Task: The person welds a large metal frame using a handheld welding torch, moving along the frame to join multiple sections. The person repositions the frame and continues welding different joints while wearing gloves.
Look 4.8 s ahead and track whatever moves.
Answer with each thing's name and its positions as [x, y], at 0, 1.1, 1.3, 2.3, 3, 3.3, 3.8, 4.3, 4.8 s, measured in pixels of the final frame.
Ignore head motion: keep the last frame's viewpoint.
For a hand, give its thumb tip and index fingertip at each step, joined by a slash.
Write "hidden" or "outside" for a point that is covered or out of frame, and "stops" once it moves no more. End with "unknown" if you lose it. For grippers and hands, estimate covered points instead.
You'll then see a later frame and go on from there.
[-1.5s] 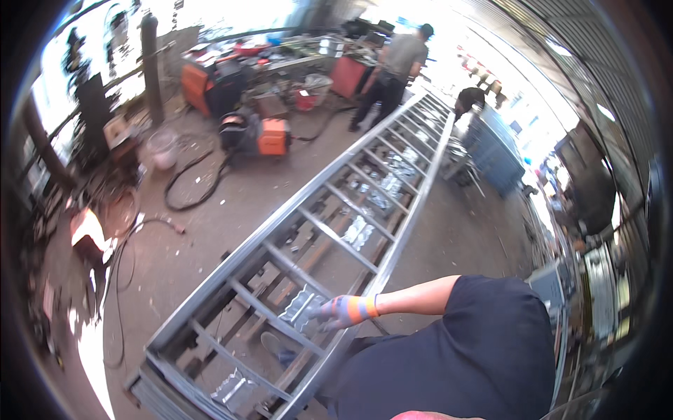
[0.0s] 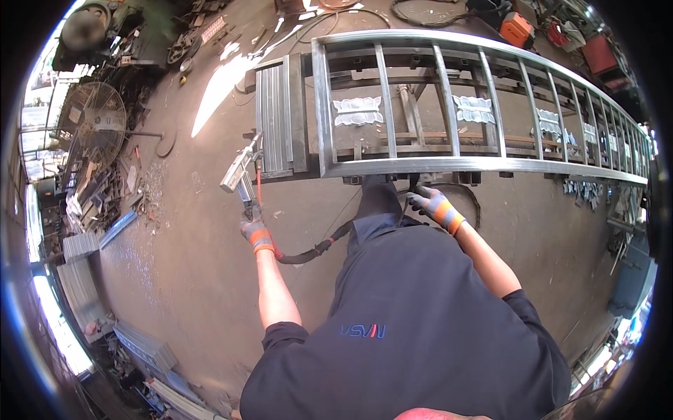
silver welding torch with red and black cable: [241, 174] [223, 181] [233, 176] [245, 154] stops
left hand: [254, 203]/[256, 204] [233, 211]/[236, 211] [240, 207]/[241, 209] [326, 197]/[324, 193] [393, 213]/[395, 212] [331, 202]/[338, 200] [341, 308]/[339, 305] [314, 275]/[313, 272] [317, 247]/[316, 243]
right hand: [407, 195]/[408, 198] [441, 186]/[441, 180] [442, 182]/[441, 175] [376, 124]/[379, 138] [374, 108]/[381, 126] [412, 132]/[414, 113] [455, 315]/[454, 309] [432, 317]/[429, 312] [399, 299]/[402, 291]

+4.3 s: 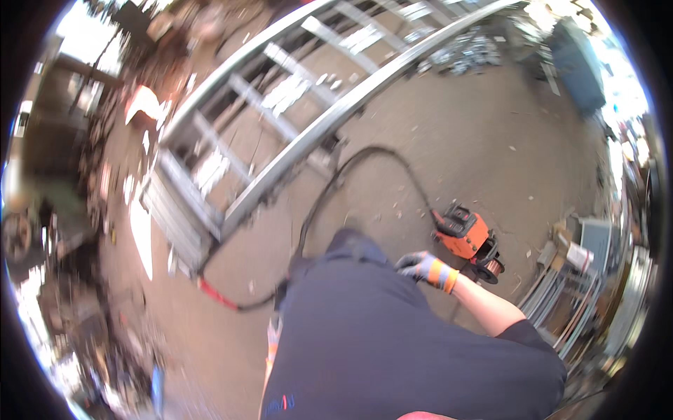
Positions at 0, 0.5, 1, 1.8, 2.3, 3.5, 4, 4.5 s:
left hand: [284, 313]/[283, 312] [273, 290]/[273, 288] [274, 304]/[271, 302] [241, 305]/[244, 305] [320, 347]/[321, 345] [281, 338]/[286, 330] [278, 348]/[288, 345] [250, 332]/[248, 328]
right hand: [399, 273]/[396, 271] [352, 282]/[352, 273] [298, 287]/[300, 284] [284, 287]/[286, 283] [409, 307]/[407, 299] [418, 261]/[409, 246] [415, 276]/[411, 268] [386, 260]/[385, 259]

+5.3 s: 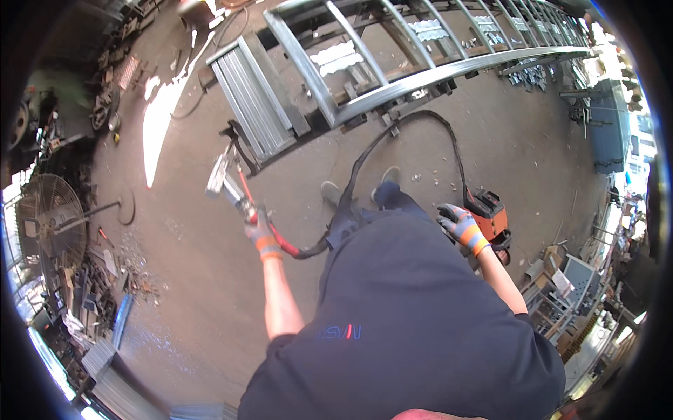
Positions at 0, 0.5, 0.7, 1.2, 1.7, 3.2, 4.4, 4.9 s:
silver welding torch with red and black cable: [224, 178] [439, 106] [560, 99] [602, 110] outside outside outside outside
left hand: [260, 205]/[256, 209] [450, 144]/[432, 115] [520, 161]/[517, 130] [409, 129]/[389, 108] [317, 30]/[298, 21] [318, 29]/[300, 12] [315, 26]/[301, 10] [314, 25]/[300, 9]
right hand: [439, 220]/[440, 206] [463, 115]/[464, 83] [543, 109]/[542, 92] [584, 127]/[585, 119] [523, 12]/[511, 6] [321, 1]/outside outside outside

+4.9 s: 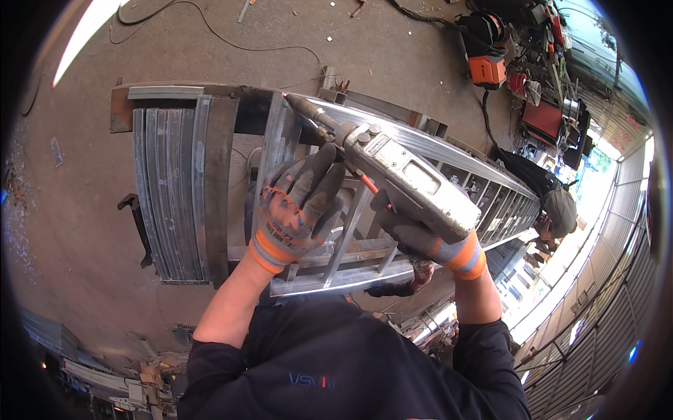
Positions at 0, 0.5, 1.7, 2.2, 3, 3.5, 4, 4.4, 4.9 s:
silver welding torch with red and black cable: [402, 176] [403, 176] [404, 185] [404, 191] [403, 202] [404, 208] [402, 213] [388, 227] [410, 358]
left hand: [331, 203]/[343, 166] [331, 202]/[343, 168] [323, 212]/[323, 186] [322, 219]/[320, 196] [320, 219]/[319, 199] [317, 220]/[318, 198] [315, 221]/[316, 198] [311, 213]/[313, 196] [345, 272]/[356, 256]
right hand: [395, 228]/[382, 193] [395, 230]/[387, 184] [395, 239]/[389, 195] [392, 238]/[387, 205] [395, 235]/[386, 209] [391, 244]/[388, 210] [394, 240]/[389, 204] [381, 261]/[387, 212] [381, 372]/[396, 358]

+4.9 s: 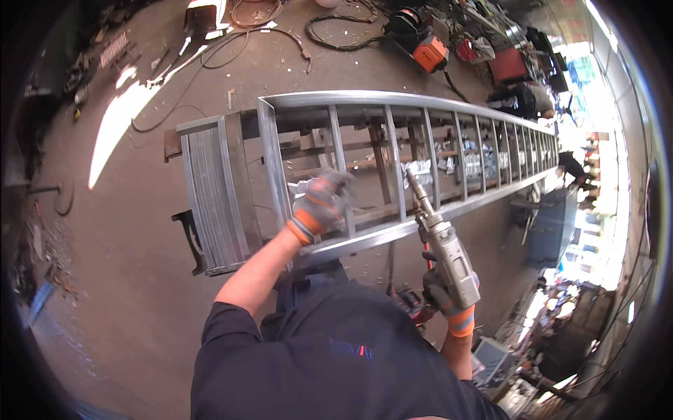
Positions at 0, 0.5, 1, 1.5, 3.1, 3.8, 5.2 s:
silver welding torch with red and black cable: [446, 252] [425, 331] [367, 306] [348, 264] [331, 300] [284, 323] [272, 327]
left hand: [349, 202]/[350, 184] [338, 363]/[345, 354] outside outside outside [264, 377]/[276, 381] [241, 348]/[270, 361]
right hand: [428, 286]/[431, 259] [408, 345]/[420, 315] [350, 335]/[361, 301] [340, 271]/[340, 269] [310, 319]/[325, 297] [269, 339]/[277, 324] [257, 341]/[268, 326]

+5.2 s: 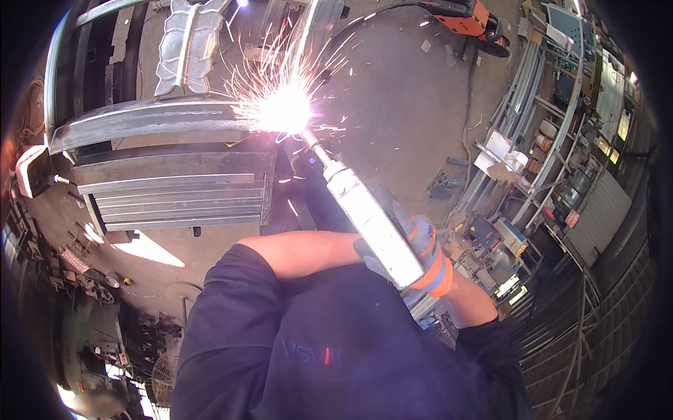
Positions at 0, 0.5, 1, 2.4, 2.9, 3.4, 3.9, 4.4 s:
left hand: [369, 256]/[406, 240] [370, 251]/[407, 236] [372, 250]/[408, 236] [383, 255]/[415, 247] [468, 199]/[469, 161] [370, 100]/[348, 91] [420, 52]/[406, 42] outside

